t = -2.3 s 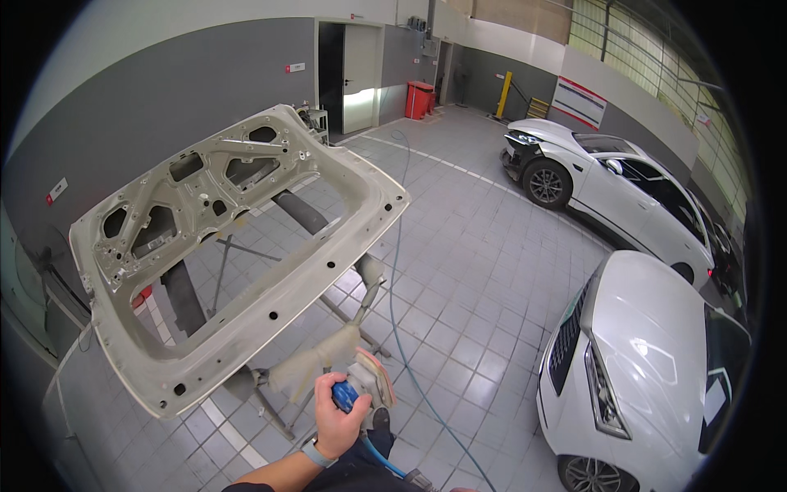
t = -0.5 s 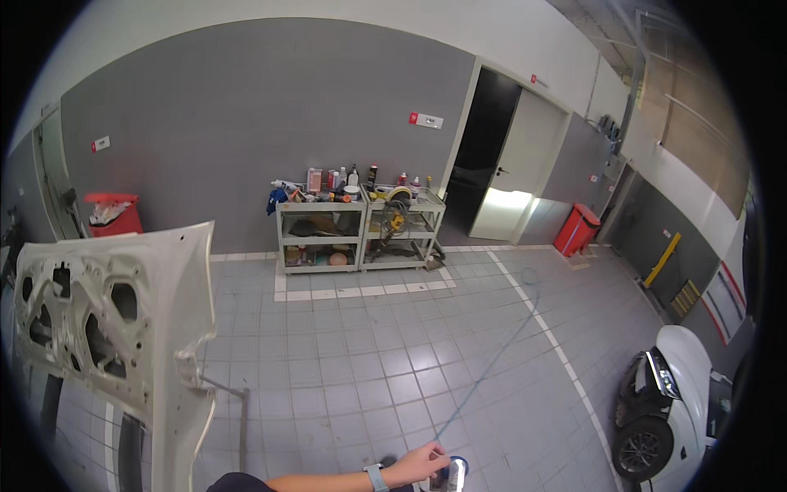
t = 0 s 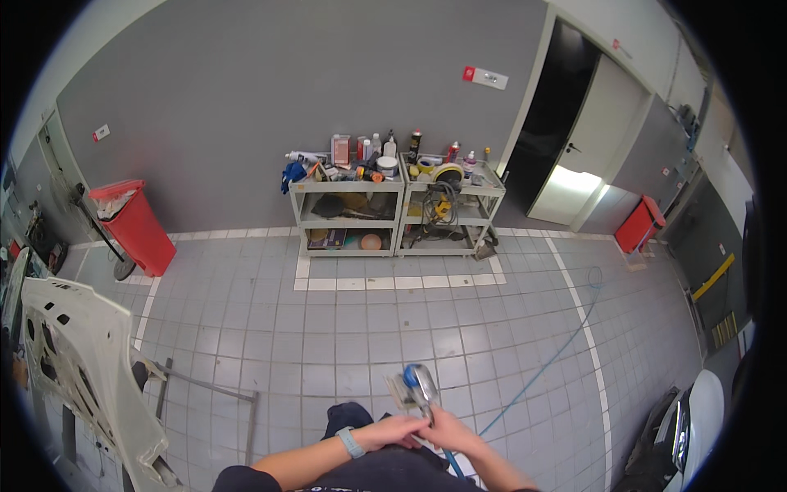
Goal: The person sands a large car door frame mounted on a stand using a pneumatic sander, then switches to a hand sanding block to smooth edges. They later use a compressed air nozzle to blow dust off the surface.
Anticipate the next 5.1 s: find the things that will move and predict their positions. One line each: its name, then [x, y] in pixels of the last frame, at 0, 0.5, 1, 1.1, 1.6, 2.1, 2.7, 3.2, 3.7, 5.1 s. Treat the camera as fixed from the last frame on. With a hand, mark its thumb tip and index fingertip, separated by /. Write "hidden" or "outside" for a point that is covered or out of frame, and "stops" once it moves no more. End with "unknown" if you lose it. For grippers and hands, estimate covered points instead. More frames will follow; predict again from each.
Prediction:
blue and grey pneumatic sander: [416, 386] [350, 235] [314, 178] [307, 169] [301, 159] [303, 172] [302, 170] [302, 170] [302, 170] hidden
long blue air hose: [536, 375] [487, 255] [487, 211] [485, 189] [472, 184] [445, 194] [485, 185] hidden hidden hidden
left hand: [424, 419]/[426, 431] [363, 264]/[367, 267] [314, 201]/[319, 204] [308, 194]/[313, 199] [310, 187]/[310, 194] [309, 198]/[303, 205] [322, 222]/[321, 228] [356, 253]/[357, 260] [322, 319]/[325, 325] [109, 300]/[113, 304]
right hand: [417, 429]/[424, 419] [404, 289]/[406, 276] [416, 231]/[420, 230] [411, 213]/[414, 213] [422, 201]/[427, 201] [406, 205]/[412, 214] [428, 201]/[429, 206] [395, 190]/[395, 193] [367, 233]/[371, 236] [180, 253]/[183, 254]

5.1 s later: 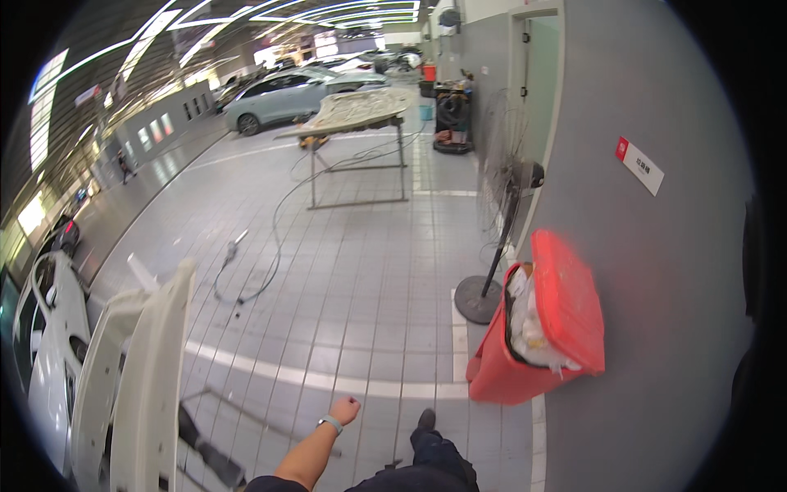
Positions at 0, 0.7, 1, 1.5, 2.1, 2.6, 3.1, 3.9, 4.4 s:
left hand: [356, 408]/[356, 412] [345, 318]/[340, 324] [385, 194]/[384, 197] [382, 219]/[380, 222] [446, 137]/[445, 140] [425, 142]/[422, 146] [425, 122]/[424, 124] [425, 93]/[425, 93] [447, 89]/[448, 89]
right hand: outside [443, 265]/[443, 269] [462, 270]/[461, 274] [467, 216]/[468, 220] [474, 180]/[472, 181] [463, 132]/[464, 134] [441, 105]/[441, 107] [447, 92]/[447, 92] [444, 93]/[445, 94]

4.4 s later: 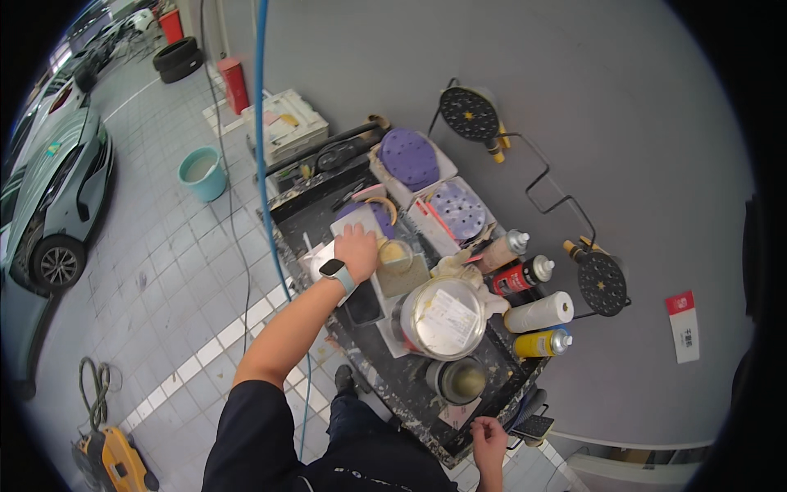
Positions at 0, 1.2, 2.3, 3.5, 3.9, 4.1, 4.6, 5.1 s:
yellow and grey hand sanding pad: [357, 224] [525, 448] [601, 487] outside outside outside hidden hidden
left hand: [371, 252]/[369, 243] [532, 442]/[524, 433] [598, 489]/[598, 488] outside outside outside unknown
right hand: [476, 427]/[477, 423] [526, 477]/[524, 464] outside outside outside outside outside unknown

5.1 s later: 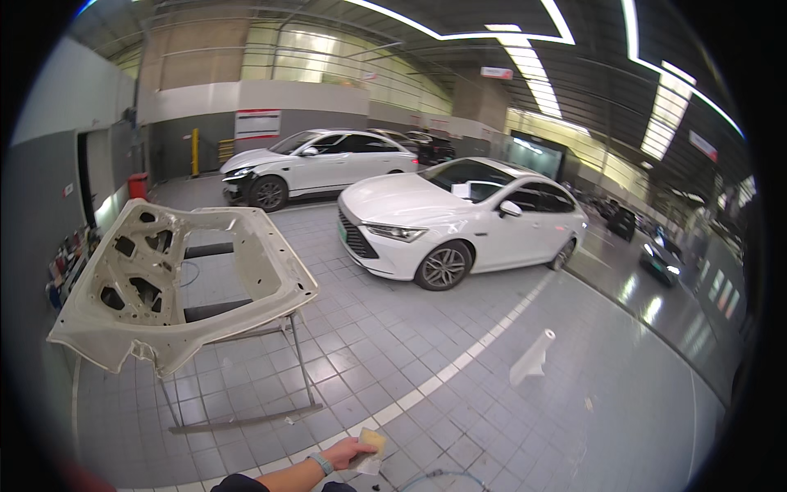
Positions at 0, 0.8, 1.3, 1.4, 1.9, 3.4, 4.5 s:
yellow and grey hand sanding pad: [369, 450] [425, 286] [365, 256] [355, 252] [338, 218] [333, 231] [327, 263]
left hand: [375, 448]/[379, 448] [426, 280]/[429, 285] [366, 252]/[366, 254] [356, 247]/[356, 249] [339, 214]/[339, 217] [331, 230]/[331, 235] [328, 261]/[325, 265]
right hand: outside [433, 387]/[432, 392] [443, 292]/[444, 294] [430, 275]/[430, 277] [374, 278]/[375, 282] [274, 264]/[273, 267] [323, 259]/[331, 261]

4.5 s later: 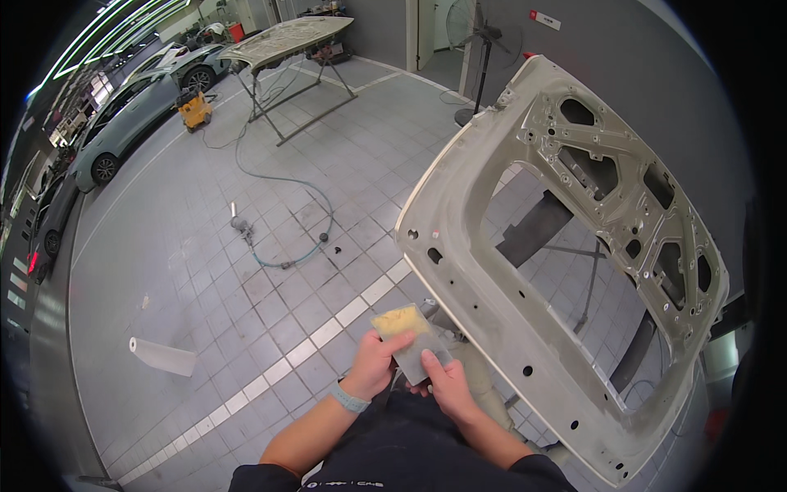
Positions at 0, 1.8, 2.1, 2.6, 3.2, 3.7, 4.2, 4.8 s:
yellow and grey hand sanding pad: [412, 341] [429, 268] [430, 267] [429, 262] [428, 254] stops
left hand: [408, 333]/[413, 329] [418, 259]/[413, 272] [420, 257]/[413, 270] [418, 253]/[411, 266] [416, 247]/[407, 259] [417, 248]/[402, 256] stops
right hand: [425, 354]/[408, 372] [438, 273]/[434, 296] [443, 273]/[439, 295] [440, 266]/[436, 290] [438, 260]/[431, 284] [437, 259]/[425, 283] [434, 264]/[421, 287] [431, 268]/[418, 293]

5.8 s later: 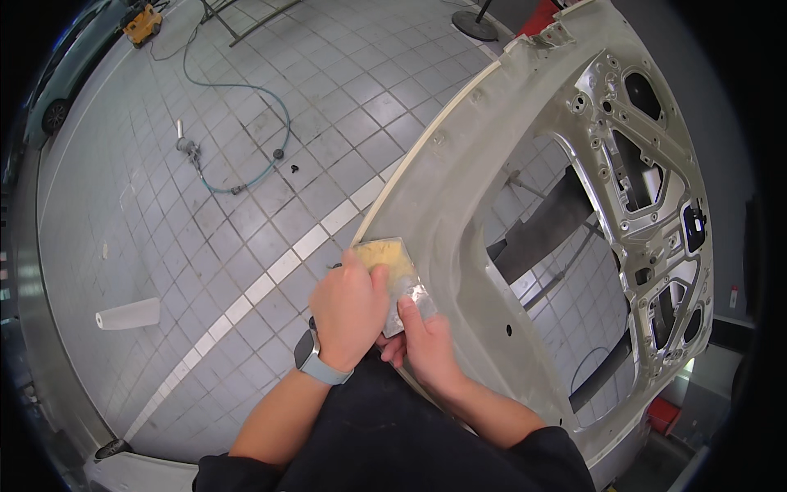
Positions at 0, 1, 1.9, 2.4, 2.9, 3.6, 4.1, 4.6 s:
yellow and grey hand sanding pad: [393, 282] [389, 301] [390, 288] [381, 285] [382, 282] [379, 267] [243, 303] [216, 258]
left hand: [376, 277]/[354, 277] [378, 288]/[356, 289] [376, 275]/[355, 279] [370, 266]/[349, 268] [371, 264]/[350, 264] [371, 250]/[352, 248] [226, 287]/[235, 274] [202, 243]/[212, 238]
right hand: [402, 304]/[381, 333] [404, 313]/[384, 339] [399, 308]/[378, 324] [388, 301]/[367, 323] [390, 297]/[367, 321] [384, 283]/[358, 312] [400, 306]/[416, 308] [431, 275]/[446, 283]

